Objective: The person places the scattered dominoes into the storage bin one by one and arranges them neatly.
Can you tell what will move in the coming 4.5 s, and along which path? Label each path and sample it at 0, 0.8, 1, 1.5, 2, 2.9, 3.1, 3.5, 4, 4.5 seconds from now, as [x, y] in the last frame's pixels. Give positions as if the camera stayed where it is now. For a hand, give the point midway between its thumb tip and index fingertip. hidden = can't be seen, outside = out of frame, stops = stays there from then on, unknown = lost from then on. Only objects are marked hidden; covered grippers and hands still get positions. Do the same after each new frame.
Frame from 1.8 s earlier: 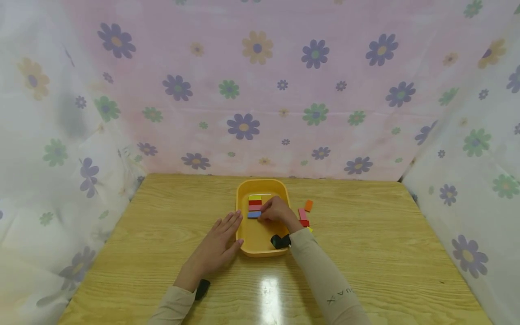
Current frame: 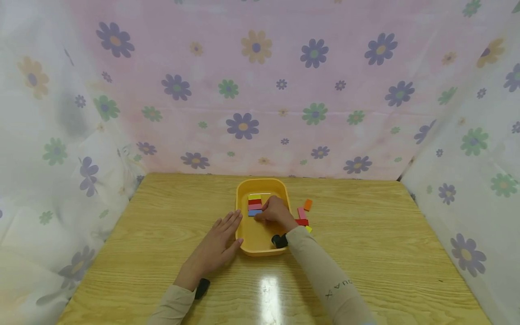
yellow domino: [308, 229] [308, 229] [308, 229] [308, 229] [308, 229] [308, 229] [308, 234] [309, 234] [313, 225] [298, 225]
right hand: [254, 215] [254, 217] [254, 216] [255, 217] [266, 196] [302, 234] [306, 237] [308, 237] [311, 229] [296, 229]

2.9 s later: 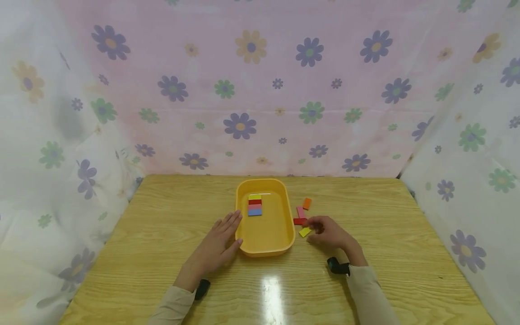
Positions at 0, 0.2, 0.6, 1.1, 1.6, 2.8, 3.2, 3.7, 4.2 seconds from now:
yellow domino: [306, 231] [307, 233] [308, 233] [312, 224] [296, 224] [250, 193] [253, 208] [254, 220] [255, 220]
right hand: [301, 233] [305, 236] [307, 235] [310, 228] [294, 228] [251, 197] [253, 209] [253, 219] [256, 222]

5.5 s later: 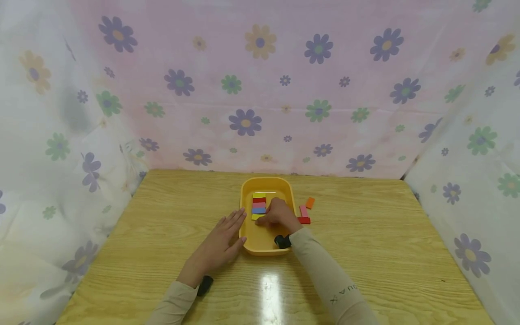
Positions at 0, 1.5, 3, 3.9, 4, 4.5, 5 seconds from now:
red domino: [304, 220] [304, 220] [304, 221] [306, 217] [306, 216] [304, 211] [291, 215]
right hand: [257, 222] [258, 220] [303, 223] [305, 221] [305, 220] [303, 215] [289, 219]

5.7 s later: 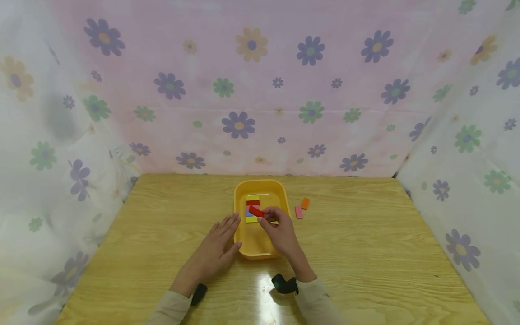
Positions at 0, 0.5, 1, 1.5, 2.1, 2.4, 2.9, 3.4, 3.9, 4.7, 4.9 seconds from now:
red domino: [257, 212] [253, 225] stops
right hand: [255, 216] [253, 226] [253, 230] [253, 229] [252, 228] [251, 228] [252, 228] [251, 227] [252, 228] [289, 215] [296, 215]

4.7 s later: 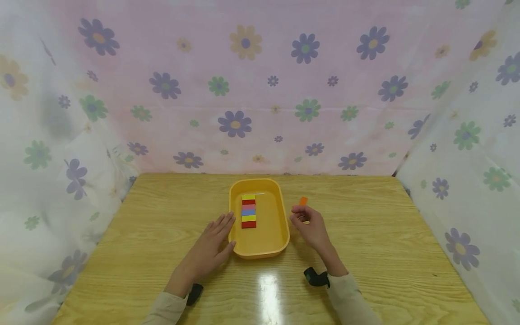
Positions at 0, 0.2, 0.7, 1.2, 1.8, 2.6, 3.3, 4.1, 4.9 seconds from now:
pink domino: [296, 211] [296, 211] [294, 210] [295, 211] [303, 210] [275, 213] [250, 221] [248, 232] [249, 233]
right hand: [286, 215] [293, 215] [290, 214] [294, 215] [300, 213] [272, 216] [249, 222] [250, 235] [250, 234]

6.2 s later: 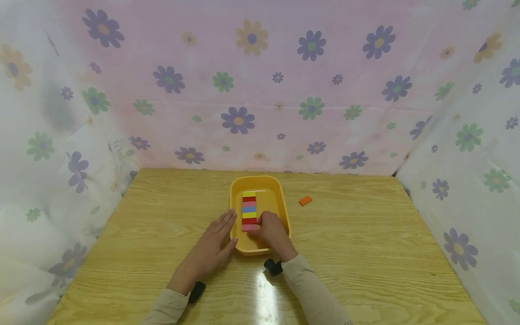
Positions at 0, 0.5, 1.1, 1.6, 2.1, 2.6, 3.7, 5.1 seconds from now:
orange domino: [306, 200] [306, 200] [306, 200] [306, 200] [306, 200] [306, 200] [307, 194] [261, 209]
right hand: [248, 230] [247, 230] [248, 230] [251, 227] [286, 205] [307, 198] [305, 198] [260, 213]

